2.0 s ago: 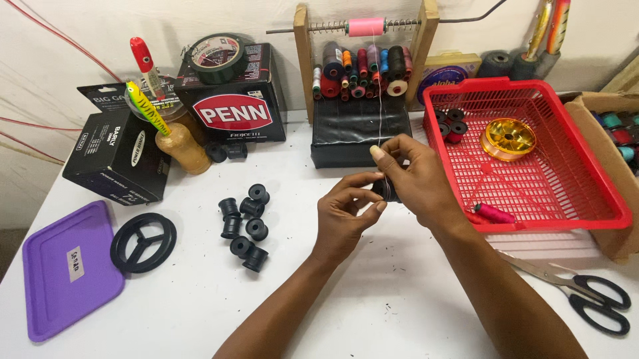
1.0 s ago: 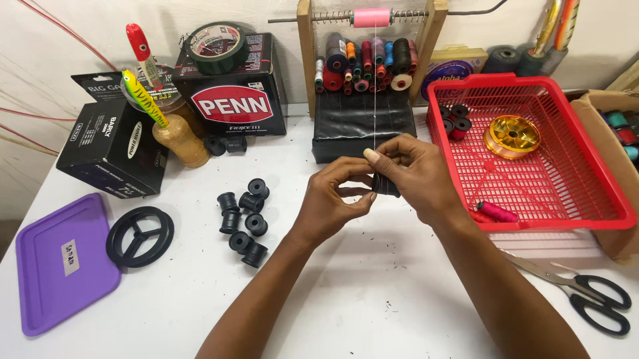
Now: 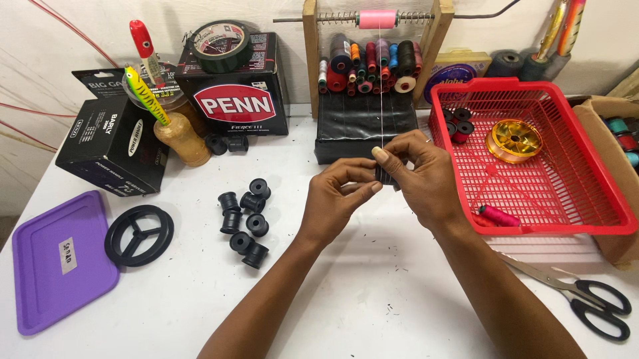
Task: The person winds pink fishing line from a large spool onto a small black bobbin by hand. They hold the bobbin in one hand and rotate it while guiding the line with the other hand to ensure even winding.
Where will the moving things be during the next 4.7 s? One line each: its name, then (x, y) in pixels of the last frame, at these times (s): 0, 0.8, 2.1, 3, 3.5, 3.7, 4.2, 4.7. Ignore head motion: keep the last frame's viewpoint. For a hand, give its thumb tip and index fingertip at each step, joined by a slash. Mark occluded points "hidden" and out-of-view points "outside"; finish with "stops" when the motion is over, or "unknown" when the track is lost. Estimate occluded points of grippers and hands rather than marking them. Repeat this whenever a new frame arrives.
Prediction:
left hand: (381, 186)/(375, 176) (387, 195)/(379, 185) (379, 191)/(368, 183) (381, 193)/(367, 162) (382, 191)/(373, 162) (388, 192)/(371, 156) (383, 191)/(378, 165) (387, 193)/(371, 153)

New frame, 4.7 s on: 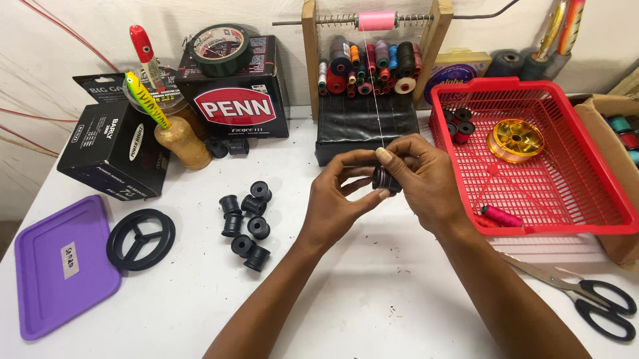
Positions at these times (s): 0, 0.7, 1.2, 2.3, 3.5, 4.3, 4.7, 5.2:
left hand: (388, 195)/(371, 155) (383, 197)/(378, 169) (384, 191)/(375, 188) (387, 198)/(383, 196) (389, 190)/(377, 193) (386, 195)/(380, 195) (382, 198)/(385, 201) (388, 191)/(378, 185)

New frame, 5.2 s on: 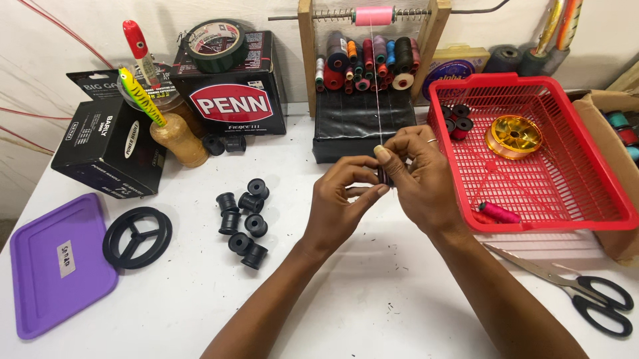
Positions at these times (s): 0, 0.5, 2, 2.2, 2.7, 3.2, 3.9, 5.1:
left hand: (386, 188)/(376, 182) (386, 194)/(378, 190) (376, 186)/(367, 181) (375, 188)/(368, 184) (376, 191)/(370, 187) (378, 190)/(370, 185) (380, 189)/(369, 189) (374, 182)/(365, 182)
right hand: (381, 146)/(383, 154) (383, 147)/(384, 156) (377, 156)/(377, 160) stops

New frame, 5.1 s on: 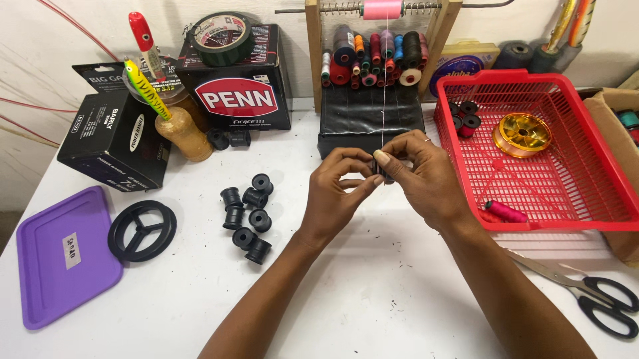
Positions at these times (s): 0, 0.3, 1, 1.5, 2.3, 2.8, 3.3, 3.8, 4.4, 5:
left hand: (380, 178)/(371, 178) (375, 181)/(370, 180) (374, 186)/(374, 188) (375, 188)/(377, 190) (382, 184)/(371, 158) stops

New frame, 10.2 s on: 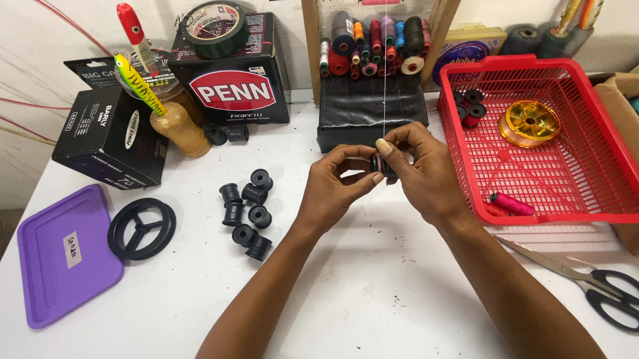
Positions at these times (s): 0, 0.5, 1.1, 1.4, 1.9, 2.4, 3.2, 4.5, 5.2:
left hand: (384, 178)/(374, 153) (382, 173)/(373, 150) (384, 179)/(373, 145) (381, 172)/(373, 149) (381, 174)/(373, 150) (383, 174)/(369, 142) (383, 175)/(375, 164) (385, 173)/(374, 168) (386, 173)/(375, 170)

